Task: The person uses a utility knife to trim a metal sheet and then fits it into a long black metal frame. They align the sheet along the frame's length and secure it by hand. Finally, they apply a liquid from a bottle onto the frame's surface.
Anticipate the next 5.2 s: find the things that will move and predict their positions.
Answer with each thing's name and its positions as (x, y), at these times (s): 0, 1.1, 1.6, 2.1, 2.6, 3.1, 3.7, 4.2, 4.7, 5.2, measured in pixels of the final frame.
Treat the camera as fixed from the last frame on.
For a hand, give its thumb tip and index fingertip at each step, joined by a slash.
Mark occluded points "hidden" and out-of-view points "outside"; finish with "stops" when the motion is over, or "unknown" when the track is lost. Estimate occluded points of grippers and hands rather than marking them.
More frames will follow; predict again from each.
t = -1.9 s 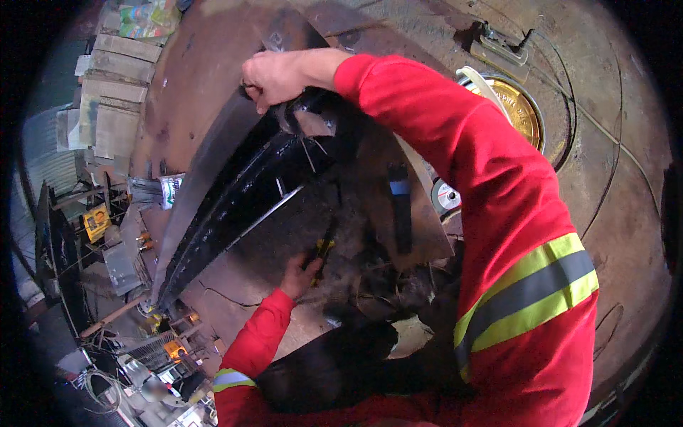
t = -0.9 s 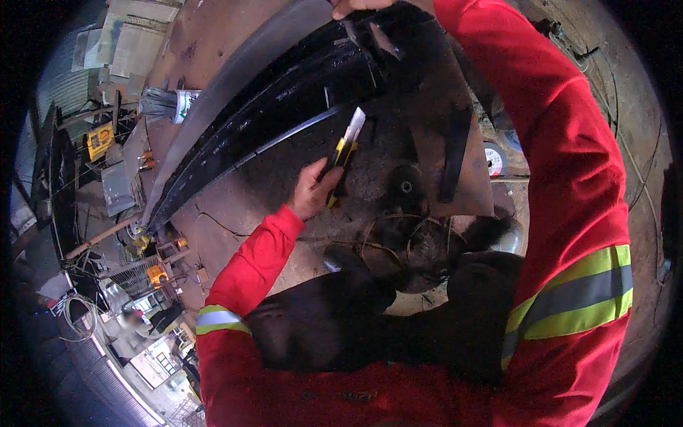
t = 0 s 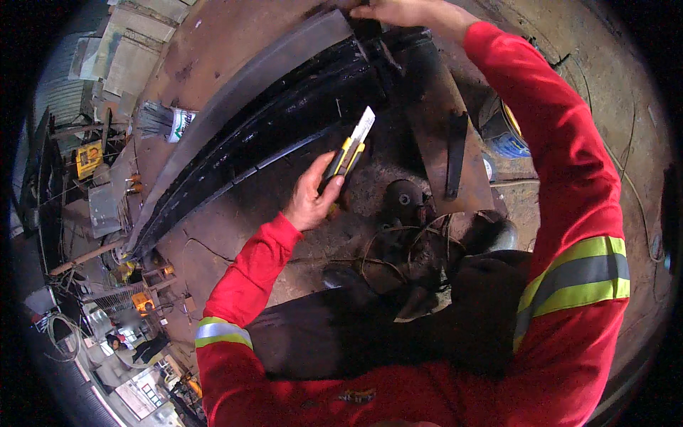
yellow and black utility knife: (347, 156) (462, 132) (464, 128) (462, 129) (462, 139) (470, 144) (456, 110) (252, 159) (330, 187) (351, 180)
long grey sheet strip: (222, 105) (305, 38) (321, 32) (312, 34) (322, 34) (311, 39) (203, 122) (190, 144) (184, 153) (182, 157)
left hand: (341, 179)/(337, 155) (313, 11)/(310, 9) (313, 26)/(308, 22) (308, 42)/(306, 39) (330, 43)/(322, 38) (328, 26)/(317, 29) (339, 7)/(329, 7) (155, 168)/(160, 167) (170, 170)/(175, 174) (202, 105)/(199, 108)
right hand: (358, 12)/(361, 4) (467, 142)/(450, 142) (473, 145)/(458, 143) (473, 151)/(459, 141) (471, 162)/(458, 152) (478, 159)/(469, 169) (467, 117)/(463, 131) (273, 145)/(283, 146) (348, 196)/(344, 182) (371, 191)/(359, 175)

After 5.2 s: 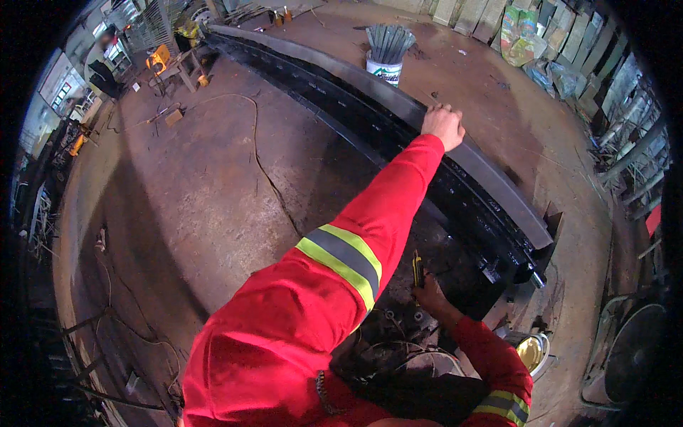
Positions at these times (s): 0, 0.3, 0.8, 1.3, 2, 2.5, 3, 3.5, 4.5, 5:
yellow and black utility knife: (417, 270) (419, 270) (423, 264) (411, 277) (410, 287) (408, 292) stops
long grey sheet strip: (400, 105) (401, 103) (435, 144) (446, 141) (414, 110) (407, 106) stops
left hand: (459, 127)/(454, 122) (464, 134)/(461, 126) (450, 112)/(444, 111) (462, 126)/(456, 121) (472, 138)/(460, 142) (474, 137)/(461, 141) (476, 138)/(463, 142) (470, 139)/(456, 144) stops
right hand: (413, 288)/(417, 272) (414, 288)/(422, 267) (417, 291)/(414, 282) (412, 291)/(412, 272) (411, 293)/(410, 278) (415, 284)/(420, 281) (525, 188)/(534, 190) (512, 206)/(526, 202) (507, 211)/(527, 201) (507, 212)/(526, 202)

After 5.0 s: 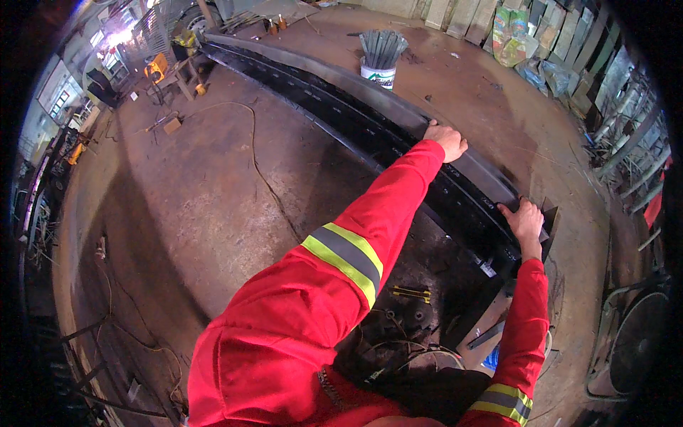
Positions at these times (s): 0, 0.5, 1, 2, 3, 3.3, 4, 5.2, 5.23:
long grey sheet strip: (400, 110) (400, 110) (398, 109) (396, 108) (396, 108) (397, 108) (397, 108) (438, 136) (436, 137)
left hand: (464, 142)/(452, 144) (465, 141)/(452, 145) (466, 142)/(452, 145) (465, 141)/(452, 145) (465, 140)/(453, 145) (465, 141)/(452, 146) (466, 141)/(454, 146) (421, 137)/(425, 115) (420, 139)/(425, 116)

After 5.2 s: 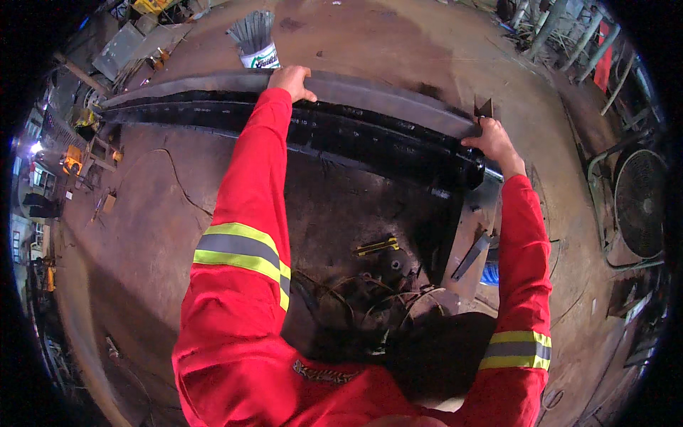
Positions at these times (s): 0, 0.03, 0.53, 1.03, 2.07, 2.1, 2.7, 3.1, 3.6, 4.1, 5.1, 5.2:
long grey sheet strip: (326, 89) (324, 90) (312, 90) (290, 84) (284, 87) (285, 86) (270, 87) (251, 86) (240, 90) (238, 91) (202, 95) (202, 97)
long black metal frame: (326, 130) (326, 130) (326, 130) (287, 119) (289, 129) (290, 128) (275, 127) (264, 129) (252, 125) (246, 126) (201, 123) (201, 123)
left hand: (312, 98)/(307, 75) (312, 100)/(307, 76) (318, 108)/(313, 82) (380, 107)/(361, 87) (278, 73)/(272, 77) (274, 72)/(268, 75) (245, 73)/(239, 80) (252, 78)/(250, 81) (231, 80)/(232, 82) (228, 81)/(230, 83) (230, 94)/(231, 83) (230, 95)/(230, 84)
right hand: (465, 144)/(476, 122) (465, 143)/(476, 122) (455, 143)/(464, 117) (454, 140)/(468, 118) (451, 139)/(463, 121) (452, 139)/(464, 120) (422, 127)/(436, 113) (351, 81)/(360, 75) (348, 89)/(363, 83) (343, 91)/(362, 88) (223, 87)/(217, 78) (224, 87)/(222, 81)

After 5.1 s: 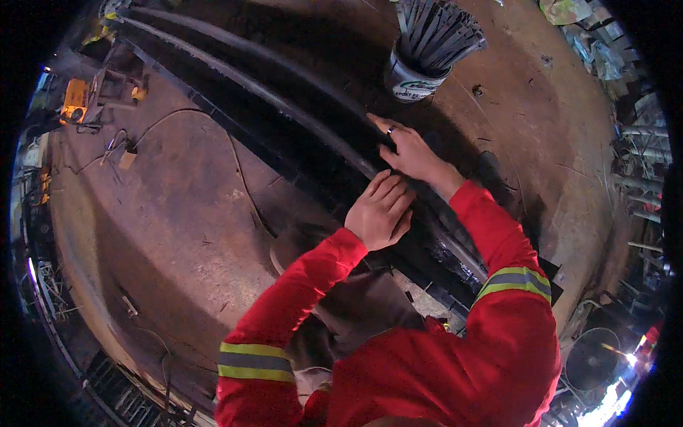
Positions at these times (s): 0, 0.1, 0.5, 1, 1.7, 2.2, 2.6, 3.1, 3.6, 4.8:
long grey sheet strip: (341, 147) (340, 150) (335, 146) (340, 149) (335, 146) (337, 148) (339, 145) (348, 156) (342, 154) (297, 100)
right hand: (379, 145)/(371, 115) (380, 146)/(374, 119) (380, 144)/(374, 121) (376, 133)/(373, 117) (363, 121)/(370, 122) (364, 111)/(362, 120) (372, 126)/(374, 130) (389, 141)/(386, 135) (457, 218)/(461, 197) (330, 94)/(334, 76)

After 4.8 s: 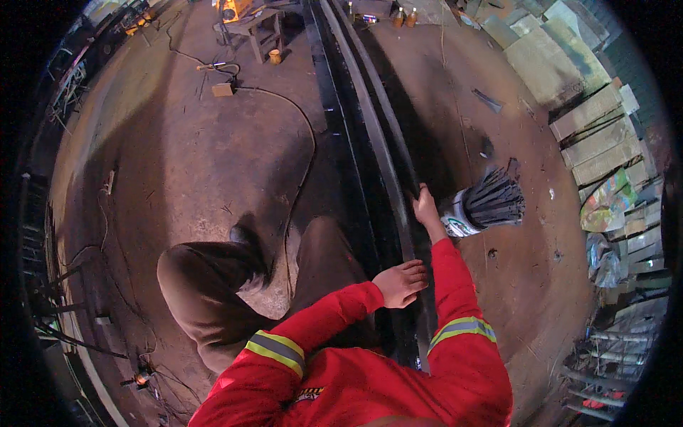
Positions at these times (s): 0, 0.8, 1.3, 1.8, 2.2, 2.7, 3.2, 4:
right hand: (408, 194)/(418, 184) (428, 273)/(431, 269) (432, 279)/(430, 271) (432, 276)/(432, 271) (424, 275)/(428, 269) stops

